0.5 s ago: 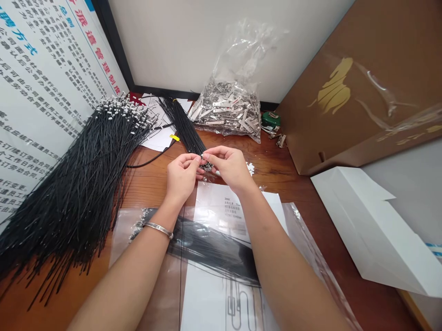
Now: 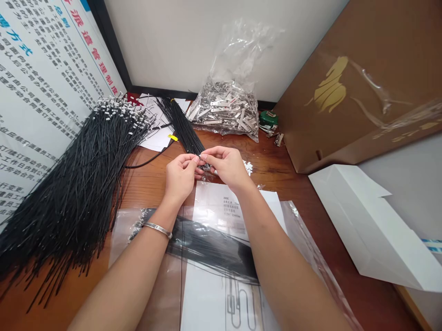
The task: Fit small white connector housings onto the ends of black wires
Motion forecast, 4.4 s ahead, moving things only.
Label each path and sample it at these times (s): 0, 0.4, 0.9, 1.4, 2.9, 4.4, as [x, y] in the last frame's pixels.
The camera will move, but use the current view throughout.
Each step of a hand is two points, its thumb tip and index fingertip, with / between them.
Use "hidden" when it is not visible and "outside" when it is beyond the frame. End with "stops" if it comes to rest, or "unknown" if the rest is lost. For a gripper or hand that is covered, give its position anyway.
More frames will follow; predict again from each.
thin black wire: [182, 234] [184, 234] [183, 235] [182, 233] [194, 229] [180, 225]
small white connector housing: [200, 156] [200, 156] [199, 157] [197, 151] [198, 152] [214, 143]
left hand: [199, 158]/[199, 160] [199, 157]/[199, 159] [199, 158]/[198, 161] [199, 152]/[197, 155] [202, 156]/[201, 158] [212, 158]/[209, 164]
right hand: [199, 157]/[201, 156] [199, 156]/[201, 157] [198, 158]/[200, 158] [201, 154]/[198, 154] [201, 153]/[197, 154] [211, 138]/[210, 145]

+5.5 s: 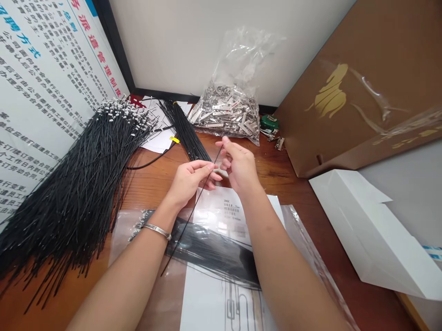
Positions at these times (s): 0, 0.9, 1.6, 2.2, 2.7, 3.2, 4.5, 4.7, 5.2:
thin black wire: [193, 208] [188, 172] [147, 167] hidden hidden hidden hidden hidden hidden
small white connector housing: [224, 139] [250, 140] hidden hidden hidden hidden hidden hidden hidden
left hand: [218, 164]/[216, 168] [209, 173]/[219, 156] [160, 140]/[168, 135] [114, 156]/[107, 149] [125, 150]/[128, 148] [173, 139]/[176, 162] [194, 157]/[190, 152] stops
right hand: [219, 138]/[215, 146] [249, 129]/[242, 140] [220, 143]/[215, 151] [195, 172]/[196, 175] [199, 171]/[197, 174] [200, 171]/[196, 175] [201, 161]/[201, 165] [201, 160]/[201, 164] [206, 154]/[205, 159]

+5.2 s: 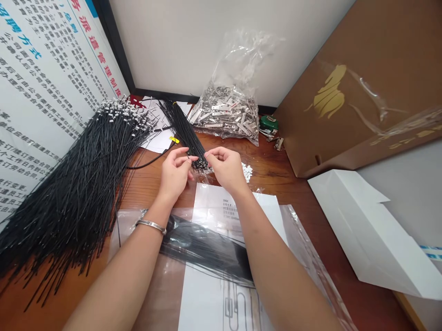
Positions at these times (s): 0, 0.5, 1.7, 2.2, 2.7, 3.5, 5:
thin black wire: [190, 131] [190, 130] [224, 162] [183, 217] [188, 236] stops
left hand: [193, 159]/[189, 150] [194, 160]/[192, 153] [208, 158]/[209, 166] [195, 149]/[197, 154] [195, 153]/[198, 156] [211, 159]/[210, 164] [206, 160]/[205, 160]
right hand: [206, 154]/[205, 158] [207, 157]/[202, 151] [241, 135]/[242, 129] [197, 164]/[196, 165] [228, 154]/[224, 154] [207, 150]/[206, 146] [203, 151]/[204, 154]

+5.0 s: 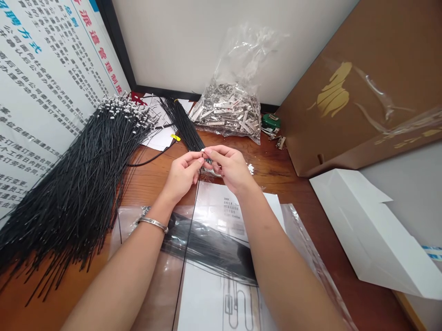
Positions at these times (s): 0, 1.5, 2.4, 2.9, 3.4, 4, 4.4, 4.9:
thin black wire: [188, 237] [196, 238] [206, 238] [203, 238] [187, 237] stops

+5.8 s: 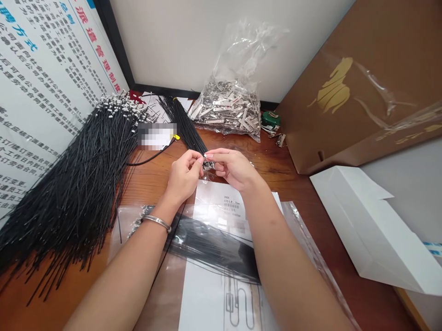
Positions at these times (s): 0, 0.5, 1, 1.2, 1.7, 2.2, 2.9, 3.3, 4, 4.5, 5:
thin black wire: [173, 234] [171, 235] [169, 235] [169, 235] [167, 235] [167, 234] [169, 235] [169, 236] [172, 234] [175, 232] [181, 229]
small white connector housing: [205, 155] [204, 156] [204, 158] [204, 157] [203, 157] [202, 156] [202, 155] [201, 155] [199, 151] [198, 150] [214, 138]
left hand: [203, 160]/[203, 165] [203, 159]/[203, 165] [203, 161]/[202, 166] [202, 161]/[201, 166] [201, 162]/[201, 166] [203, 159]/[202, 160] [202, 156]/[200, 160] [202, 157]/[200, 160] [199, 153]/[196, 156] [200, 153]/[197, 156] [210, 158]/[208, 162]
right hand: [206, 159]/[206, 156] [206, 160]/[206, 157] [207, 160]/[206, 158] [206, 160]/[205, 159] [203, 159]/[203, 160] [203, 157]/[203, 157] [203, 156]/[203, 155] [202, 156]/[203, 157] [200, 154]/[200, 154] [200, 153]/[199, 153] [212, 141]/[214, 140]

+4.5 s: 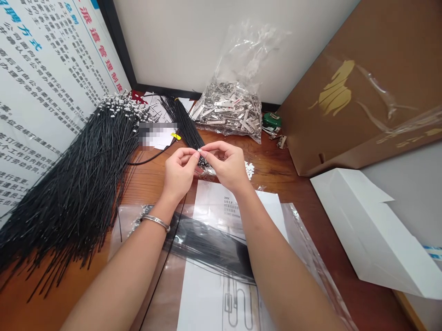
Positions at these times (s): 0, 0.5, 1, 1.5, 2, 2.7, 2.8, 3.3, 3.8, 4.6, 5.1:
thin black wire: [175, 232] [181, 229] [191, 208] [179, 166] [175, 156] [173, 163] [168, 162] [140, 166] hidden hidden hidden
small white connector housing: [199, 150] [214, 139] [225, 138] [241, 139] [234, 138] [228, 143] [222, 145] hidden hidden hidden hidden
left hand: [201, 154]/[197, 156] [210, 159]/[208, 162] [221, 167]/[216, 167] [189, 140]/[198, 164] [160, 140]/[175, 149] [192, 148]/[195, 170] [184, 144]/[189, 166] [154, 135]/[171, 139] [164, 131]/[176, 153] [184, 137]/[188, 158] [184, 142]/[189, 155]
right hand: [200, 153]/[200, 154] [213, 142]/[215, 140] [224, 135]/[224, 142] [238, 135]/[238, 140] [232, 134]/[231, 140] [212, 137]/[212, 145] [208, 139]/[207, 145] [205, 159]/[203, 161] [202, 163]/[201, 163] [202, 165]/[202, 164] [204, 161]/[203, 162]

